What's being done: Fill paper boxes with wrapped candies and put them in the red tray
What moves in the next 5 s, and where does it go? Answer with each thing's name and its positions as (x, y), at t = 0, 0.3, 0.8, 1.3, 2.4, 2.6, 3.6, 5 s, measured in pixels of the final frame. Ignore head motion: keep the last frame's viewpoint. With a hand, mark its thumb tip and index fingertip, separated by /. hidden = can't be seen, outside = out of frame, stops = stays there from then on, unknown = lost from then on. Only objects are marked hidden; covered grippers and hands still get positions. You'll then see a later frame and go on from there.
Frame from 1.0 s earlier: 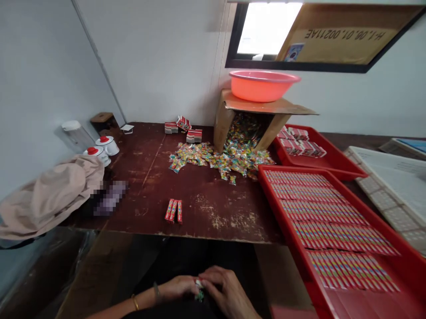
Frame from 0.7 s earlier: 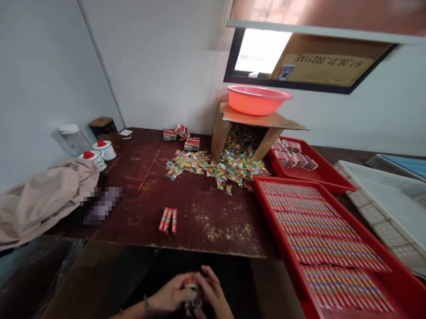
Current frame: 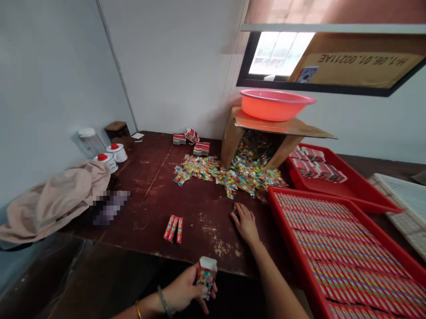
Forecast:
colorful paper candy box: (206, 278) (204, 264) (201, 280) (219, 289) (206, 282) (199, 288) (197, 225) hidden
three filled red candy boxes: (174, 229) (174, 229) (174, 229) (174, 229) (174, 229) (174, 229) (175, 227) outside
left hand: (210, 288)/(211, 272) (211, 273)/(209, 265) (209, 288)/(206, 280) (228, 312)/(225, 295) (217, 291)/(218, 278) (209, 292)/(210, 285) (177, 238)/(179, 223) unknown
right hand: (232, 214)/(234, 205) (225, 275)/(229, 252) (252, 271)/(240, 266) (233, 283)/(227, 279) (219, 275)/(212, 267) (212, 278)/(205, 270) (194, 228)/(197, 220) outside

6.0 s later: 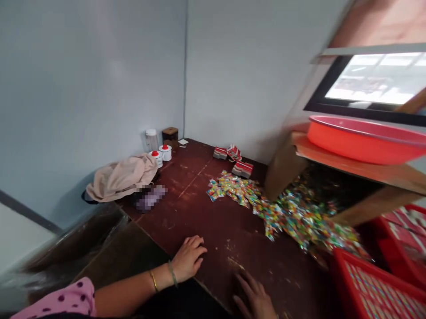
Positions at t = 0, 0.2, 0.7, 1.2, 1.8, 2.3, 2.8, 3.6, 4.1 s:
stack of flat red paper boxes: (242, 169) (242, 169) (242, 169) (239, 161) (235, 250) (233, 252) (219, 266) (222, 271) (223, 268)
white paper band: hidden hidden hidden hidden (236, 244) (235, 247) (222, 260) (225, 269) (228, 266)
left hand: (199, 260)/(208, 251) (195, 244)/(201, 229) (208, 194)/(208, 188) (206, 193)/(207, 188) (226, 224)/(227, 215) (232, 258)/(228, 222) (221, 261)/(219, 233) (207, 291)/(217, 254) (211, 291)/(222, 260)
right hand: (238, 294)/(234, 276) (219, 254)/(219, 242) (240, 171)/(254, 171) (239, 160)/(247, 161) (242, 257)/(253, 245) (240, 253)/(248, 235) (229, 267)/(242, 248) outside/(238, 298) (233, 304)/(240, 281)

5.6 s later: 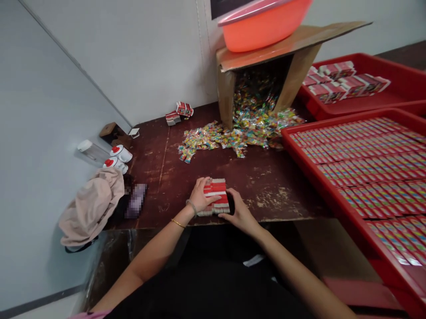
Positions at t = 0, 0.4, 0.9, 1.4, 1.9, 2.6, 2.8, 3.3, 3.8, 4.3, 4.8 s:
stack of flat red paper boxes: (214, 197) (216, 198) (217, 197) (216, 195) (215, 194) (217, 196) (216, 195) (211, 192) (208, 194) (190, 200) (182, 202)
half stack of flat red paper boxes: hidden hidden hidden hidden hidden hidden hidden hidden (216, 172) (223, 176) (247, 182)
white paper band: (216, 193) (219, 197) (220, 196) (219, 193) (218, 196) (220, 200) (220, 199) (214, 193) (205, 196) (197, 199) (191, 199)
left hand: (219, 197)/(210, 178) (221, 203)/(214, 179) (222, 201)/(211, 178) (222, 200)/(209, 177) (220, 202)/(210, 177) (221, 205)/(212, 178) (221, 207)/(211, 178) (218, 197)/(205, 175) unknown
right hand: (220, 212)/(225, 191) (222, 214)/(228, 204) (221, 211)/(227, 192) (221, 205)/(224, 187) (222, 208)/(226, 198) (223, 206)/(227, 198) (223, 201)/(226, 194) (219, 190)/(221, 185) (231, 187)/(219, 174) (231, 179)/(226, 170) (255, 183)/(256, 174)

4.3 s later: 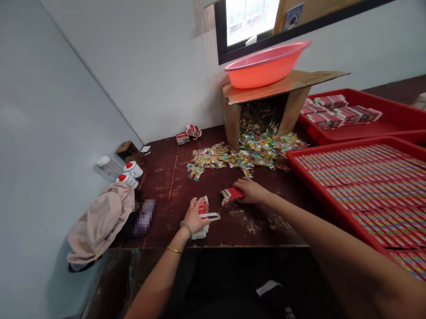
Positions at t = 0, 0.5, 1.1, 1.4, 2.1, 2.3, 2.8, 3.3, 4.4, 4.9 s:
stack of flat red paper boxes: (202, 218) (194, 219) (196, 220) (196, 220) (196, 220) (192, 220) (191, 219) (192, 229) (214, 210) (216, 209)
half stack of flat red paper boxes: (232, 195) (257, 202) (254, 207) (261, 209) (281, 211) stops
white paper band: (210, 216) (204, 217) (196, 219) (196, 219) (196, 219) (190, 219) (187, 240) (173, 257) (201, 251) (187, 237)
left hand: (208, 220)/(203, 198) (198, 218)/(194, 200) (223, 220)/(214, 200) (271, 229)/(262, 209) (185, 213)/(179, 205) (194, 220)/(185, 209) (199, 225)/(191, 211) (182, 239)/(185, 221) (214, 215)/(211, 215) (195, 215)/(192, 209)
right hand: (240, 198)/(235, 189) (265, 203)/(266, 194) (257, 204)/(257, 203) (274, 205)/(278, 198) (248, 209)/(247, 200) (210, 223)/(206, 214) (198, 245)/(189, 239) (206, 233)/(199, 214) (221, 213)/(228, 205) (210, 220)/(206, 207)

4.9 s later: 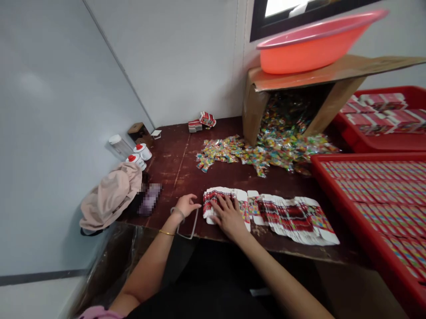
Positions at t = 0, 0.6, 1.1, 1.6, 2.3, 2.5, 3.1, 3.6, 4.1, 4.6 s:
white paper band: (188, 225) (171, 125) (184, 126) stops
colorful paper candy box: hidden hidden hidden (250, 208) (234, 236) (233, 242) (243, 263) (242, 294) (235, 295) (229, 260)
left hand: (199, 206)/(197, 199) (175, 121)/(171, 118) (235, 223)/(232, 204) (229, 212)/(227, 197) (244, 244)/(241, 239) (242, 257)/(242, 251) (244, 251)/(238, 234) (239, 277)/(238, 276) (233, 280)/(242, 286) (228, 250)/(226, 234)
right hand: (214, 214)/(211, 200) (231, 223)/(226, 210) (290, 224)/(284, 216) (247, 208)/(250, 207) (236, 233)/(238, 231) (238, 239)/(242, 245) (252, 252)/(256, 245) (248, 286)/(241, 273) (232, 276)/(227, 278) (237, 273)/(234, 250)

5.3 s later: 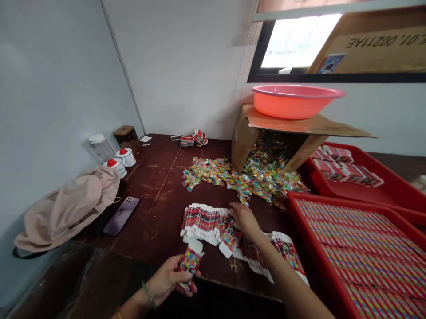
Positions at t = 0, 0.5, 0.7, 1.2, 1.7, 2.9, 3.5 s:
colorful paper candy box: (190, 264) (201, 263) (210, 258) (206, 264) (206, 277) (183, 236) (163, 218)
wrapped candy packet: hidden (236, 211) (220, 228) hidden hidden hidden hidden
flat colorful paper box: hidden hidden hidden hidden hidden (254, 250) (230, 234)
left hand: (194, 276)/(197, 263) (204, 245)/(207, 251) (205, 235)/(219, 254) (204, 245)/(215, 262) (210, 272)/(216, 268) (194, 243)/(195, 232) (166, 220)/(164, 215)
right hand: (233, 209)/(229, 205) (238, 202)/(232, 204) (225, 225)/(223, 224) (216, 257)/(213, 243) (214, 264)/(206, 259) (258, 239)/(247, 234) (229, 252)/(224, 239)

